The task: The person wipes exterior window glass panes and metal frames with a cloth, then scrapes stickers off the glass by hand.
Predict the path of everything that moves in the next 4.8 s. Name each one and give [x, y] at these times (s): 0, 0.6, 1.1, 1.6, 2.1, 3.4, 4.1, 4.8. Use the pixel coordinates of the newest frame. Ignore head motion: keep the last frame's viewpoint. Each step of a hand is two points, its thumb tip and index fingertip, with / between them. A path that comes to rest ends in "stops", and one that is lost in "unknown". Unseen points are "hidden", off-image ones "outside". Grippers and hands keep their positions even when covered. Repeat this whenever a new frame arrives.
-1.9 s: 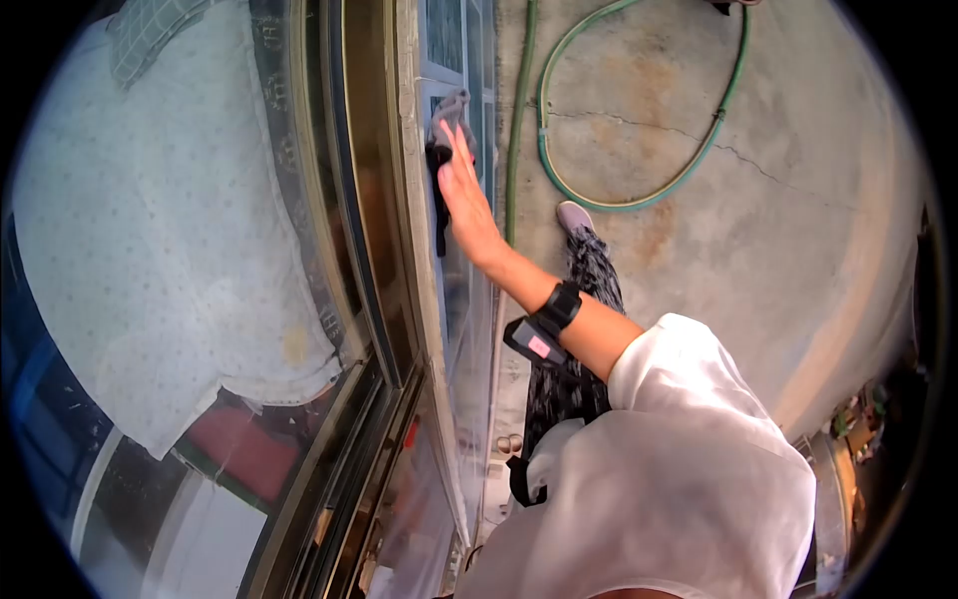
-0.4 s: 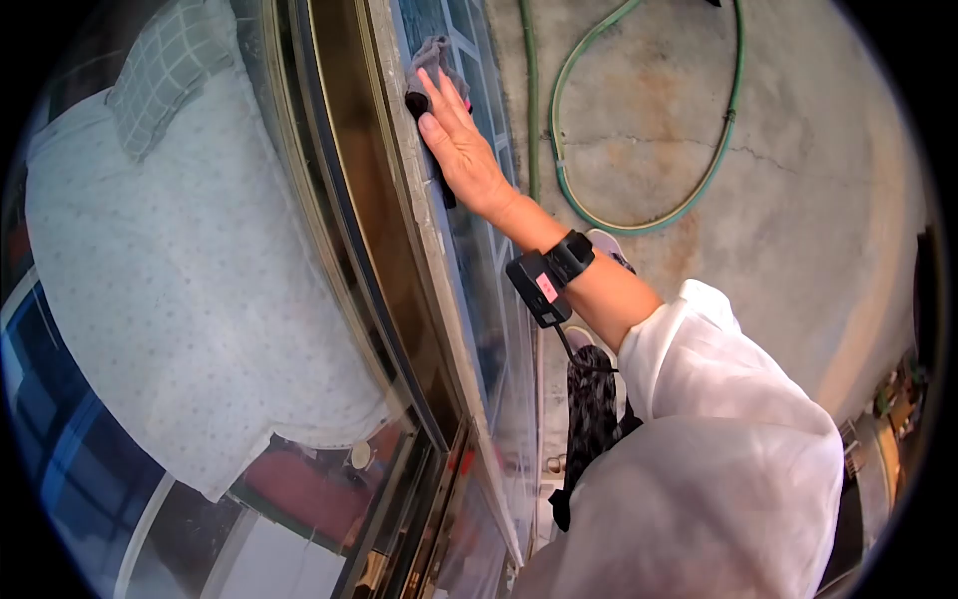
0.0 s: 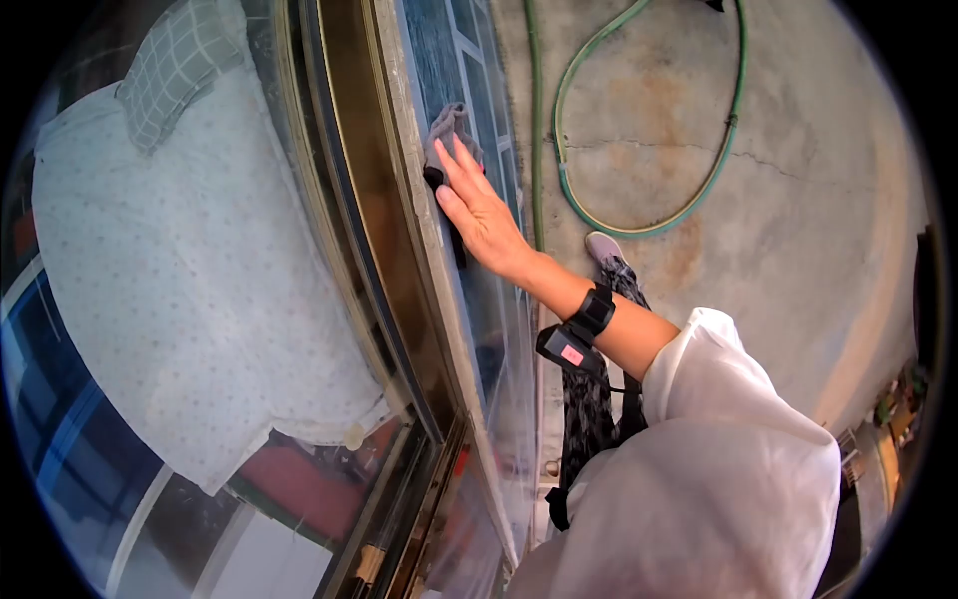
gray and pink cleaning cloth: hidden hidden [507, 447] [509, 469] [525, 576] hidden hidden hidden

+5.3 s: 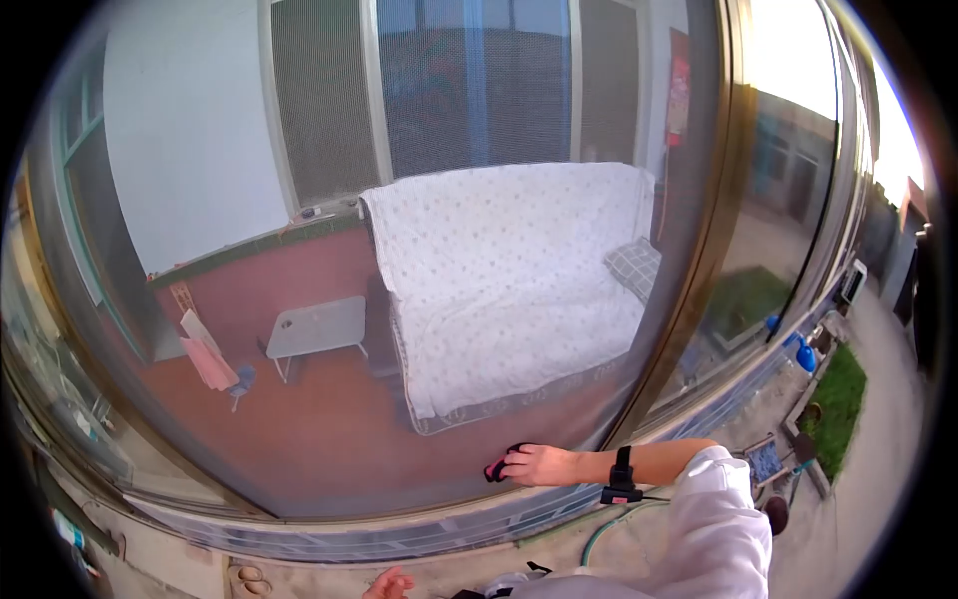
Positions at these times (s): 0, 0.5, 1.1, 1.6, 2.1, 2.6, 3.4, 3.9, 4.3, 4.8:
gray and pink cleaning cloth: [503, 463] [400, 380] [161, 82] [240, 456] [263, 497] [280, 521] [349, 540] [427, 547] [505, 509] [548, 476]

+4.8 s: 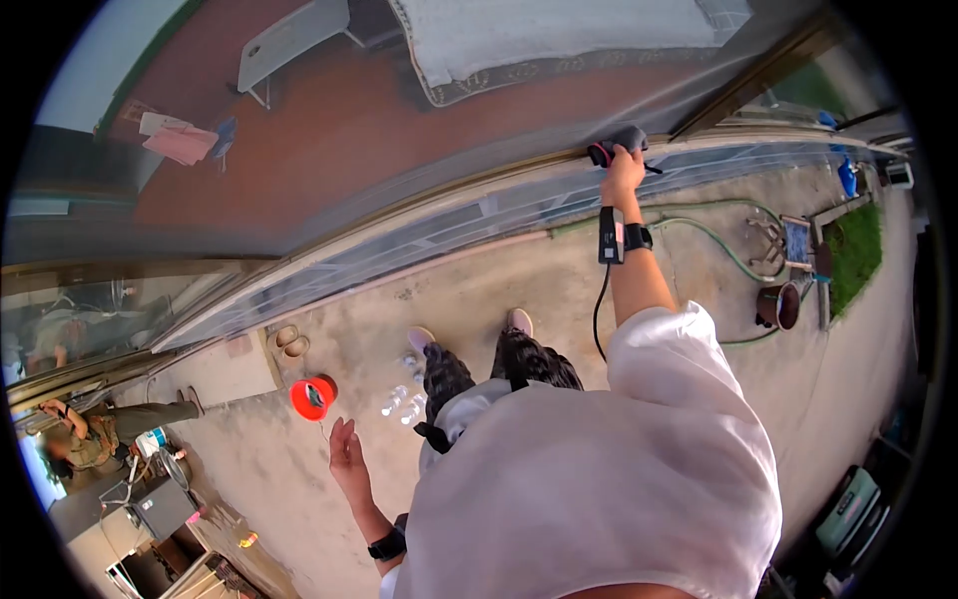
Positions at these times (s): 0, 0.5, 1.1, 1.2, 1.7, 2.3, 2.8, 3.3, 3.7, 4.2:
gray and pink cleaning cloth: [618, 147] [256, 332] [307, 327] [267, 338] [39, 284] hidden hidden hidden hidden hidden
left hand: [352, 436]/[341, 421] [258, 419]/[248, 406] [291, 320]/[299, 306] [244, 337]/[253, 325] [61, 269]/[28, 268] unknown
right hand: [613, 144]/[621, 137] [274, 311]/[272, 312] [312, 289]/[298, 293] [361, 253]/[344, 261] [529, 252]/[522, 256] [510, 236]/[510, 237] [488, 214]/[489, 216] unknown

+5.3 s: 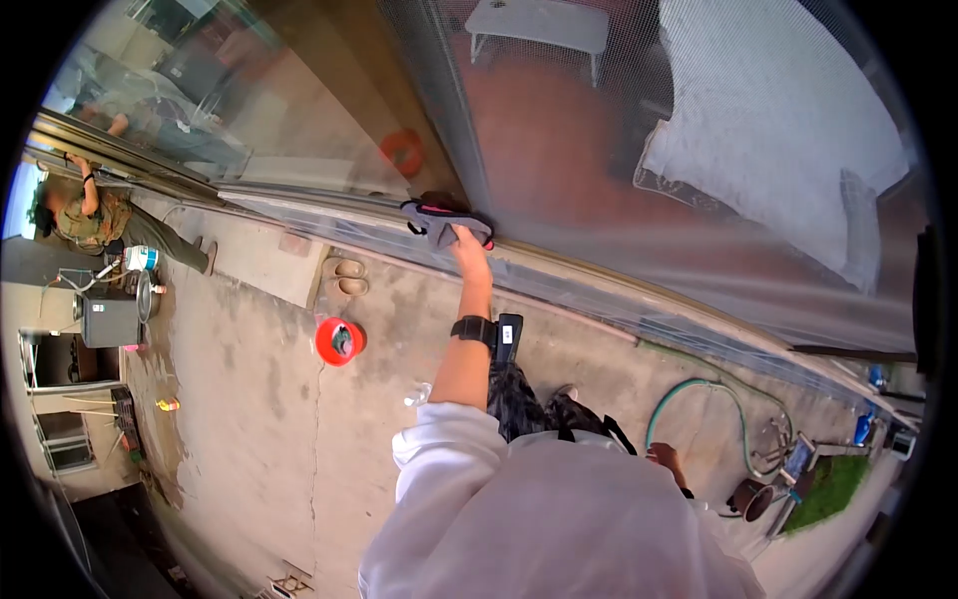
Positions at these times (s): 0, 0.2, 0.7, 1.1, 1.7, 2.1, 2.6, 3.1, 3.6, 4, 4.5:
gray and pink cleaning cloth: [448, 225] [457, 236] [433, 259] [482, 263] [501, 261] [407, 269] [729, 368] [631, 304] [586, 279] [559, 357] [608, 392]
left hand: [454, 213]/[459, 214] [460, 223]/[467, 225] [431, 244]/[437, 244] [462, 248]/[463, 251] [513, 262]/[502, 258] [426, 255]/[420, 263] [667, 393]/[671, 370] [516, 368]/[519, 361] [497, 373]/[503, 365] [524, 352]/[528, 344] [591, 378]/[593, 372]
right hand: [653, 447]/[650, 443] [651, 446]/[648, 442] [660, 454]/[655, 452] [648, 459]/[644, 457] [638, 451]/[632, 447] [669, 410]/[665, 402] [734, 368]/[733, 364] [633, 304]/[656, 297] [586, 275]/[618, 279] [569, 339]/[556, 333] [626, 388]/[626, 362]

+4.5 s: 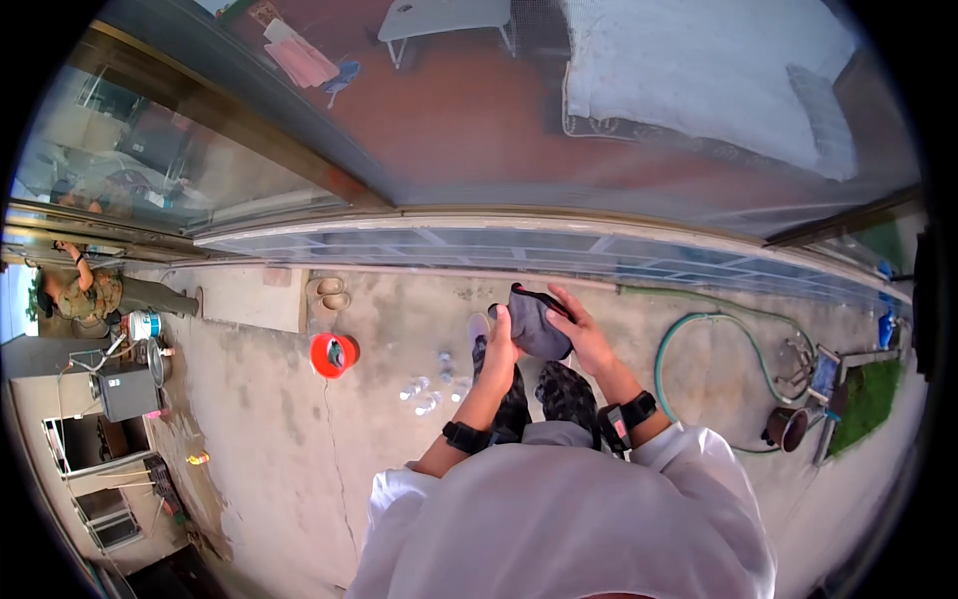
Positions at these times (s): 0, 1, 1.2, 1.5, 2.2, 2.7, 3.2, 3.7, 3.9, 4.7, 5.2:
gray and pink cleaning cloth: [537, 322] [335, 397] [347, 390] [376, 369] [396, 389] [480, 435] [504, 484] [422, 577] [417, 576] [394, 484] [403, 469]
clear plastic water bottle: [460, 389] [460, 389] [460, 389] [460, 389] [460, 389] [460, 389] [460, 389] [460, 389] [460, 389] [460, 389] [457, 439]
left hand: [511, 309]/[521, 307] [330, 377]/[328, 363] [345, 354]/[340, 345] [368, 333]/[364, 329] [397, 352]/[399, 352] [476, 403]/[473, 400] [496, 458]/[494, 456] [411, 556]/[411, 554] [407, 554]/[407, 551] [391, 470]/[394, 468] [403, 459]/[406, 456]
right hand: [554, 313]/[552, 289] [363, 290]/[328, 316] [347, 281]/[320, 308] [345, 283]/[342, 290] [410, 314]/[402, 315] [485, 387]/[481, 381] [522, 425]/[524, 423] [588, 439]/[591, 417] [546, 476]/[554, 454] [475, 462]/[482, 458] [462, 438]/[467, 440]

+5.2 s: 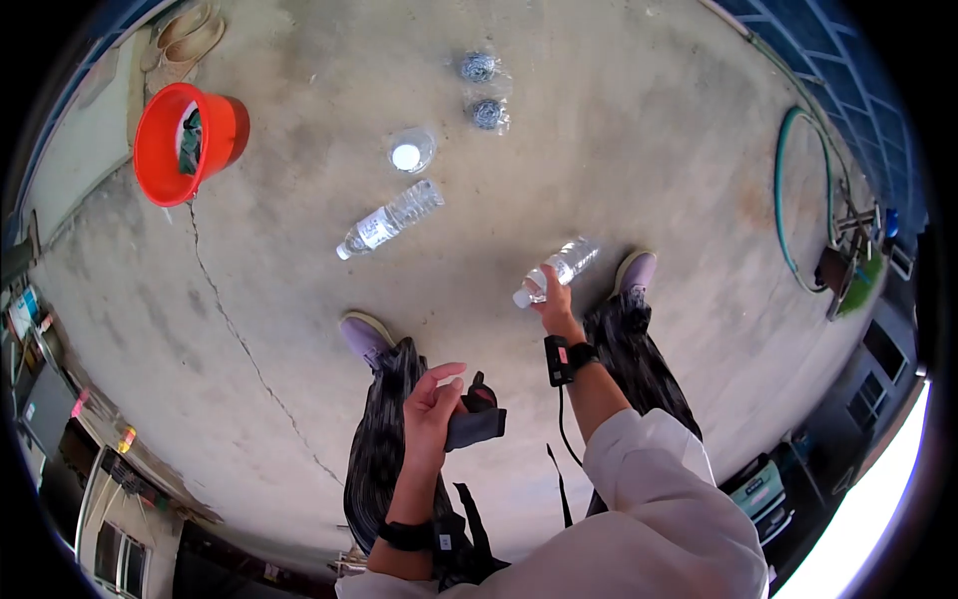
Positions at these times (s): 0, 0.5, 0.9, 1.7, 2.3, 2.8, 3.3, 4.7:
gray and pink cleaning cloth: [474, 416] [459, 417] [415, 401] [408, 397] [421, 470] hidden hidden hidden
clear plastic water bottle: [557, 271] [534, 175] [537, 178] [537, 178] [537, 178] [537, 178] [537, 178] hidden
clear plastic water bottle: [389, 219] [389, 219] [389, 219] [433, 221] [435, 225] [435, 225] hidden hidden
left hand: [460, 381]/[463, 368] [445, 379]/[449, 367] [391, 372]/[392, 358] [382, 368]/[383, 356] [391, 434]/[393, 417] unknown
right hand: [544, 266]/[546, 270] [557, 153]/[521, 172] [412, 241]/[414, 225] [445, 247]/[452, 207] [460, 432]/[480, 380] unknown

